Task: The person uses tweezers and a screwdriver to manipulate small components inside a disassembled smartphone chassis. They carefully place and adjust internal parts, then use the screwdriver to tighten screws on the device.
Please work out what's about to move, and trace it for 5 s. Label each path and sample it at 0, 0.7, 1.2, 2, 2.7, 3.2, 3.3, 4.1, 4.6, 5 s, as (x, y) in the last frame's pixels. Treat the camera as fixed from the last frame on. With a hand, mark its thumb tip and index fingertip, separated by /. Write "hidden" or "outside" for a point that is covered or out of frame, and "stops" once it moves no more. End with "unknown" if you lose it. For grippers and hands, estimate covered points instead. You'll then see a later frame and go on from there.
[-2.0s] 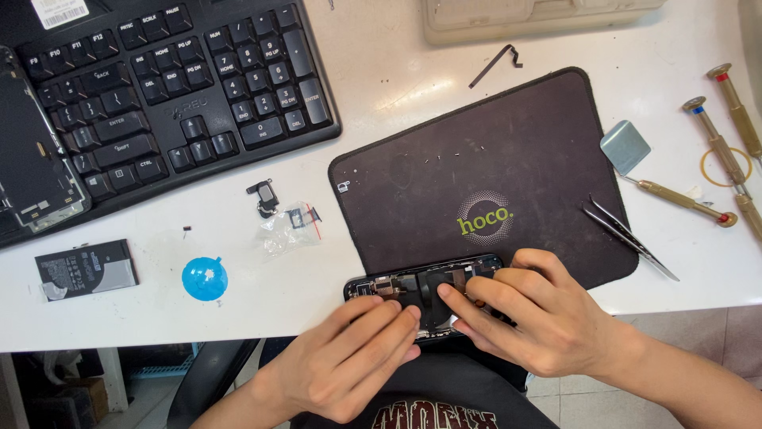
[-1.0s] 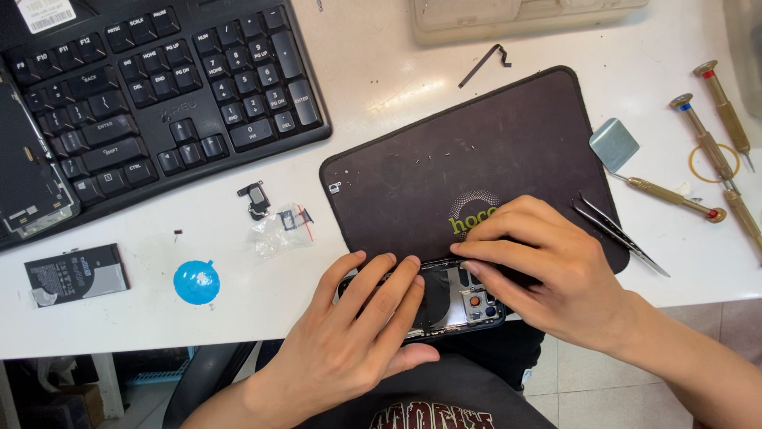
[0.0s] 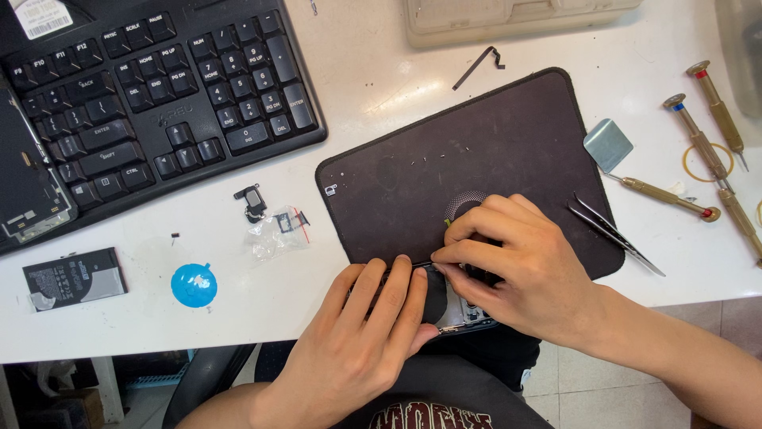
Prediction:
right hand: (439, 273)/(438, 260) (440, 273)/(441, 260) (457, 265)/(452, 252) (462, 273)/(450, 250) (489, 280)/(466, 257) (489, 283)/(456, 268) (486, 283)/(455, 269) (476, 279)/(462, 263) (472, 282)/(466, 255) (464, 282)/(464, 253)

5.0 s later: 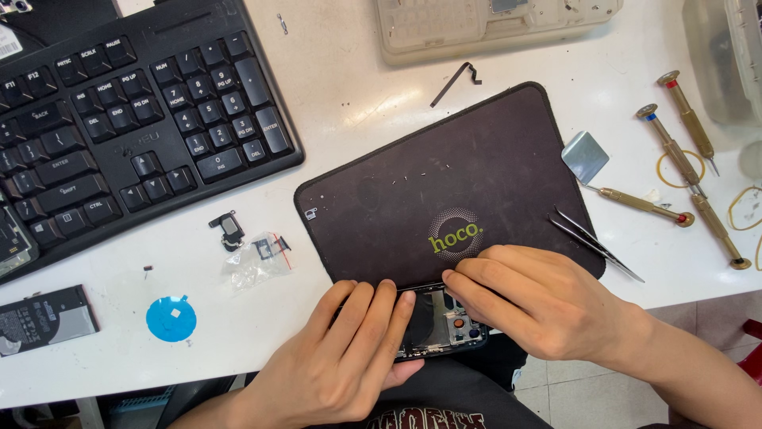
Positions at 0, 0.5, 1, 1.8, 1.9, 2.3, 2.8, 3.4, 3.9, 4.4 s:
open smartphone chassis: (405, 324) (402, 323) (412, 321) (419, 317) (418, 316) (416, 316) (415, 316) (416, 316) (413, 319) (411, 320)
left hand: (421, 365)/(403, 294) (423, 382)/(409, 305) (432, 303)/(441, 274) (434, 296)/(438, 274) (433, 298)/(439, 273) (425, 299)/(436, 271) (427, 297)/(437, 274) (438, 301)/(441, 275) (440, 296)/(439, 282) (440, 296)/(439, 283)
right hand: (453, 301)/(451, 273) (463, 290)/(456, 267) (466, 293)/(459, 267) (472, 291)/(467, 269) (473, 292)/(466, 270) (469, 291)/(465, 271) (458, 280)/(456, 270) (457, 281)/(460, 271) (458, 283)/(463, 272) (453, 282)/(456, 272)

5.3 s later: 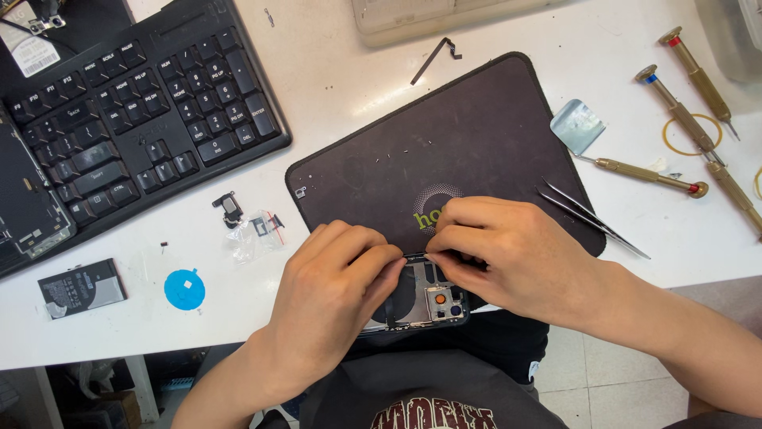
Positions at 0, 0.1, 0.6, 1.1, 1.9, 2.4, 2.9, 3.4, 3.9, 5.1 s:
open smartphone chassis: (389, 297) (388, 297) (386, 303) (409, 367) (413, 383) (412, 383) (413, 385) (412, 388) (413, 390) (411, 396)
left hand: (402, 270)/(396, 257) (403, 269)/(397, 254) (397, 279)/(383, 262) (424, 368)/(401, 343) (430, 373)/(401, 375) (426, 363)/(400, 363) (428, 369)/(397, 374) (426, 373)/(389, 382) (431, 382)/(394, 385) (429, 383)/(392, 389)
right hand: (437, 264)/(438, 253) (434, 265)/(436, 253) (449, 285)/(442, 259) (486, 381)/(471, 345) (487, 376)/(456, 351) (474, 364)/(448, 347) (475, 366)/(448, 347) (477, 369)/(438, 340) (482, 383)/(441, 362) (487, 381)/(433, 365)

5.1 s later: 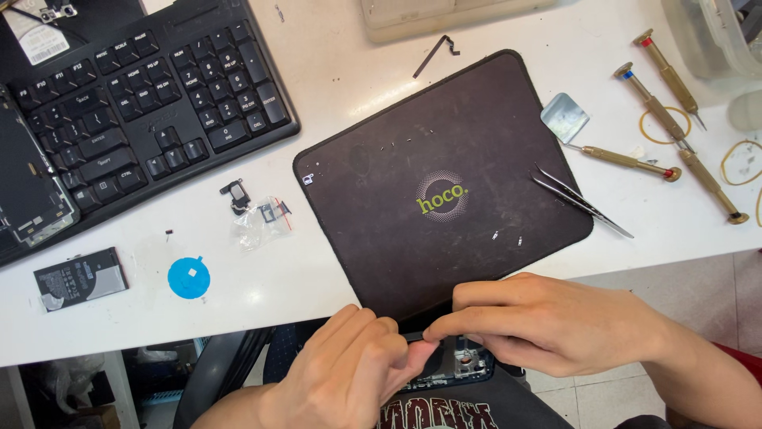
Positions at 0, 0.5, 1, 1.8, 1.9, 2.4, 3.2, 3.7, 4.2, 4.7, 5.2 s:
open smartphone chassis: (414, 362) (393, 288) (400, 272) (407, 274) (408, 273) (403, 259) (409, 258) (399, 254) (392, 255) stops
metal tweezers: (581, 203) (585, 205) (584, 205) (631, 210) (617, 204) stops
brass screwdriver with red band: (627, 162) (627, 162) (627, 162) (620, 162) (618, 164) (585, 167) (443, 107) (452, 186) (441, 219) (433, 217) (433, 220)
left hand: (432, 347)/(398, 352) (386, 261)/(366, 255) (387, 244)/(367, 241) (388, 242)/(368, 246) (385, 242)/(365, 247) (380, 254)/(357, 225) (380, 256)/(367, 249) (376, 240)/(355, 217) (374, 235)/(361, 220) (371, 237)/(362, 225) (374, 238)/(365, 226)
right hand: (485, 348)/(433, 334) (613, 221)/(624, 190) (575, 214)/(587, 193) (622, 190)/(632, 163) (618, 176)/(628, 157) (574, 165)/(582, 152) (417, 126)/(438, 37) (434, 207)/(454, 134) (423, 232)/(450, 155) (413, 231)/(431, 157) (411, 234)/(435, 171)

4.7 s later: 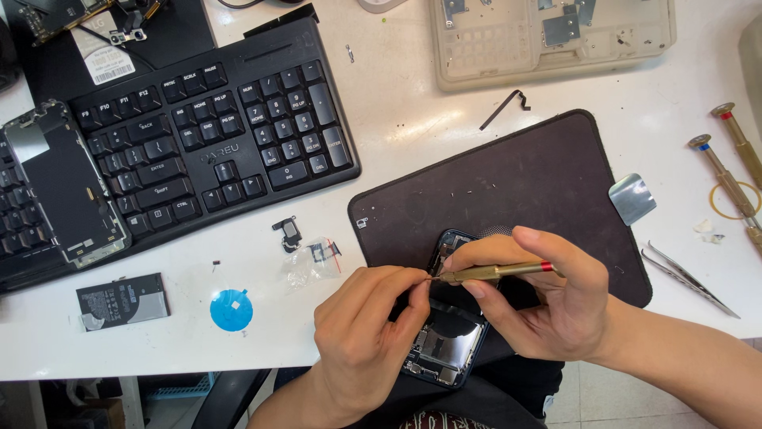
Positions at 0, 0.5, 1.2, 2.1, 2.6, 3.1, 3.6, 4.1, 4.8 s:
open smartphone chassis: (448, 310) (449, 312) (461, 301) (473, 300) stops
brass screwdriver with red band: (495, 272) (495, 276) (556, 326) (519, 310) stops
left hand: (425, 284)/(417, 273) (429, 285)/(422, 274) (414, 336)/(423, 301) (425, 285)/(432, 267) (424, 293)/(428, 271) stops
right hand: (473, 285)/(516, 226) (469, 287)/(518, 240) (537, 332)/(553, 314) (486, 314)/(494, 296) (483, 309)/(489, 289) stops

